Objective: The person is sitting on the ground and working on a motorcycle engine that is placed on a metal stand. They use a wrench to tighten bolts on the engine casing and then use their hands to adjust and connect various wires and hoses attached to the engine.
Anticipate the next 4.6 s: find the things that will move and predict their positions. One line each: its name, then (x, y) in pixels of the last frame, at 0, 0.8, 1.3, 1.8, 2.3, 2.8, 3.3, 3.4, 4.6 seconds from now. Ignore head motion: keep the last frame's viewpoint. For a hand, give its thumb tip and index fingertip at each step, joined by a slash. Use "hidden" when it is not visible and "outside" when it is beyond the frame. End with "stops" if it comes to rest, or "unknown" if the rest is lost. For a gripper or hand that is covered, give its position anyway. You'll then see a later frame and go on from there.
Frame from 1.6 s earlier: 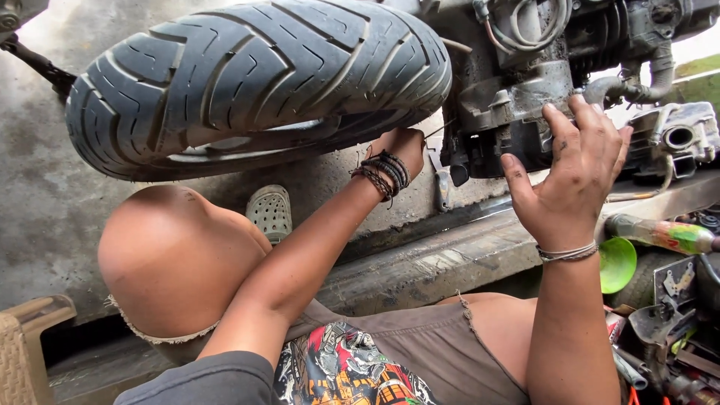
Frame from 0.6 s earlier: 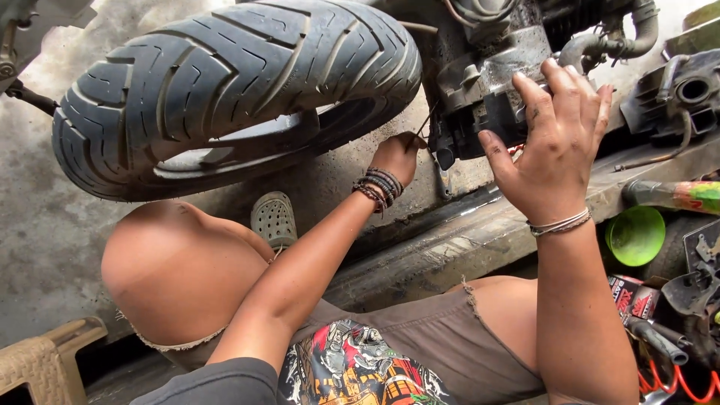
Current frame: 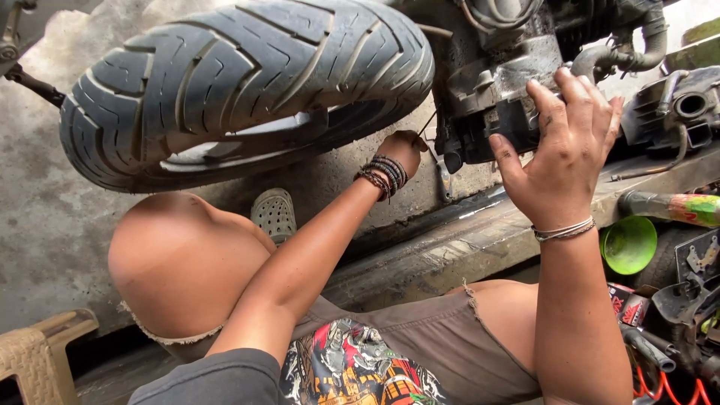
thin metal screwdriver: (424, 127) (429, 142) (422, 131) (425, 144) (420, 143) (425, 145) (423, 137) (427, 135) (437, 144)
left hand: (415, 143)/(426, 154) (420, 156)/(425, 167) (398, 155)/(403, 158) (401, 162)/(400, 172) (395, 159)/(397, 164) (399, 168)/(403, 174) (397, 155)/(402, 162) (401, 156)/(406, 161) (430, 152)/(438, 160)

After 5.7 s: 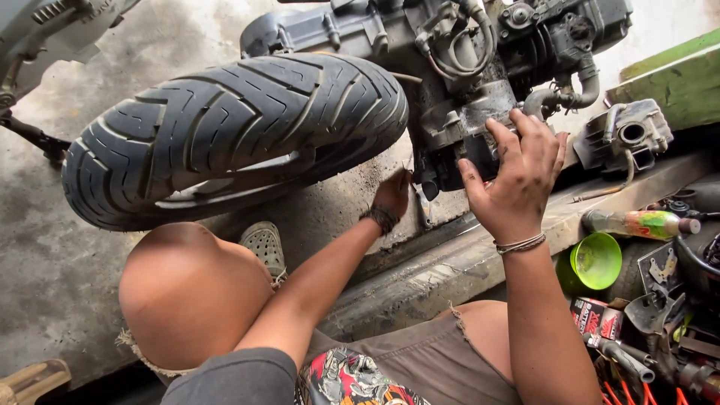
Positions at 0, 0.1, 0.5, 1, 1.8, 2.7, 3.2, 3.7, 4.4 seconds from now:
thin metal screwdriver: (408, 164) (408, 166) (408, 172) (405, 162) (405, 163) (409, 160) (406, 151) (406, 179) (407, 173)
left hand: (408, 177)/(411, 181) (408, 180)/(414, 186) (407, 178)/(411, 187) (406, 174)/(407, 184) (398, 180)/(391, 174) (396, 175)/(395, 179) (395, 173)/(394, 174) (397, 188)/(397, 195) (397, 181)/(411, 185)

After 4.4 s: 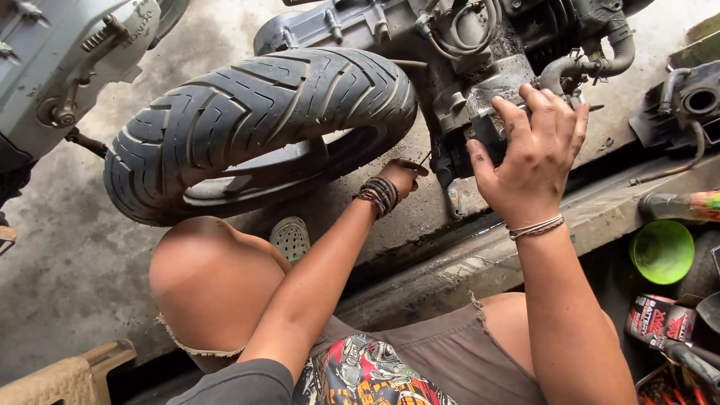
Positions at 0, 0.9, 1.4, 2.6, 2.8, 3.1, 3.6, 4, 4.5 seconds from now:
thin metal screwdriver: (424, 161) (427, 162) (423, 149) (424, 144) (425, 147) (430, 156) (422, 142) (425, 144) (427, 156)
left hand: (413, 170)/(429, 173) (413, 172)/(416, 172) (408, 166)/(421, 159) (411, 166)/(412, 166) (410, 167)/(414, 170) (415, 172)/(419, 173) (409, 163)/(413, 164) (409, 165)/(414, 169) (409, 172)/(416, 173)

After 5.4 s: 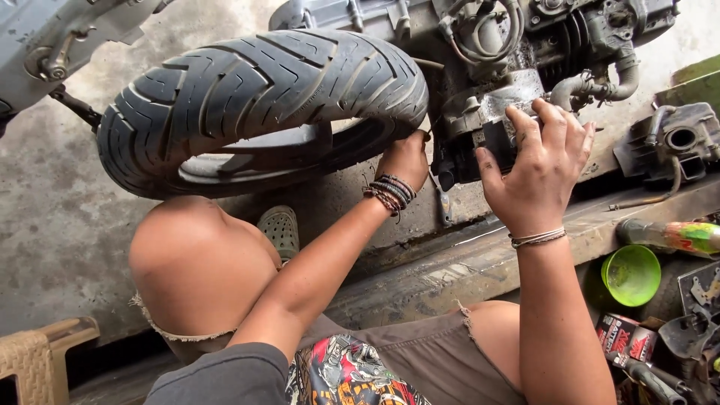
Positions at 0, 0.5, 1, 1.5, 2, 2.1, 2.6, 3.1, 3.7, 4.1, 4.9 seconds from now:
thin metal screwdriver: (429, 133) (439, 112) (439, 112) (432, 153) (495, 104) (477, 88) (491, 91) (491, 109) (484, 87) (484, 99) (473, 71)
left hand: (415, 143)/(424, 141) (423, 137)/(437, 125) (439, 124)/(445, 132) (435, 126)/(452, 127) (437, 28)/(434, 25) (413, 29)/(408, 36) (409, 29)/(405, 44) (407, 34)/(402, 48) (402, 39)/(392, 46) (402, 33)/(394, 42) (408, 35)/(402, 42)
right hand: (483, 145)/(510, 109) (482, 142)/(507, 109) (481, 146)/(507, 110) (427, 205)/(440, 156) (510, 123)/(505, 115) (500, 113)/(498, 109) (511, 109)/(512, 107) (507, 121)/(507, 121) (503, 117)/(499, 119) (502, 113)/(500, 114) (501, 81)/(495, 91)

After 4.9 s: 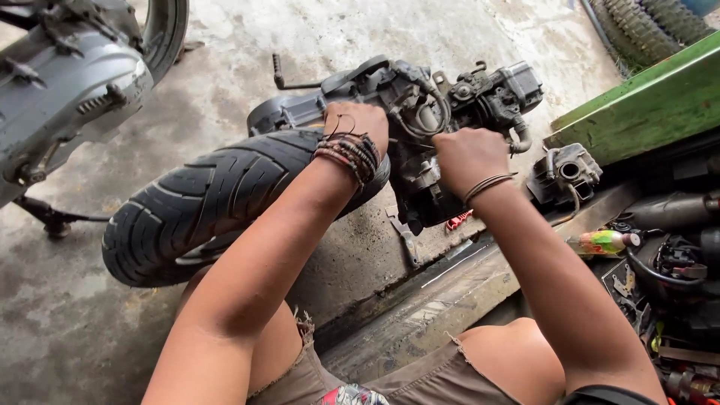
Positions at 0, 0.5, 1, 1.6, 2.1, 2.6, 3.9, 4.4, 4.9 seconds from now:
thin metal screwdriver: (428, 145) (447, 154) (472, 155) (482, 149) (479, 153) (474, 153) (483, 108) (490, 128) (465, 152)
right hand: (450, 151)/(445, 157) (478, 166)/(471, 170) (486, 158)/(477, 158) (497, 153)/(488, 154) (494, 164)/(487, 159) (491, 159)/(485, 153) (488, 100)/(489, 103) (499, 124)/(508, 123) (483, 139)/(500, 160)

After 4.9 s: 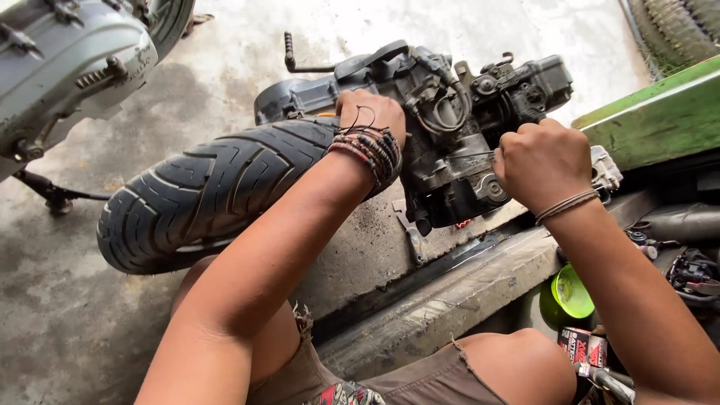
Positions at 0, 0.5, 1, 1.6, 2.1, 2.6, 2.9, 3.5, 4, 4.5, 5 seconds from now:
thin metal screwdriver: (484, 153) (463, 130) (467, 145) (455, 153) (420, 133) hidden hidden hidden hidden hidden hidden
left hand: (393, 114)/(378, 122) (391, 121)/(379, 124) (392, 119)/(380, 123) (398, 126)/(385, 123) (386, 107)/(388, 110) (389, 102)/(390, 100) (387, 111)/(393, 107) (398, 116)/(379, 108) stops
right hand: (505, 139)/(522, 163) (485, 131)/(491, 133) (494, 146)/(499, 147) (485, 172)/(482, 172) (451, 145)/(450, 161) (451, 153)/(450, 163) (453, 160)/(451, 164) (453, 165)/(449, 170) (463, 164)/(458, 169) (456, 161)/(448, 166) (454, 160)/(449, 167)

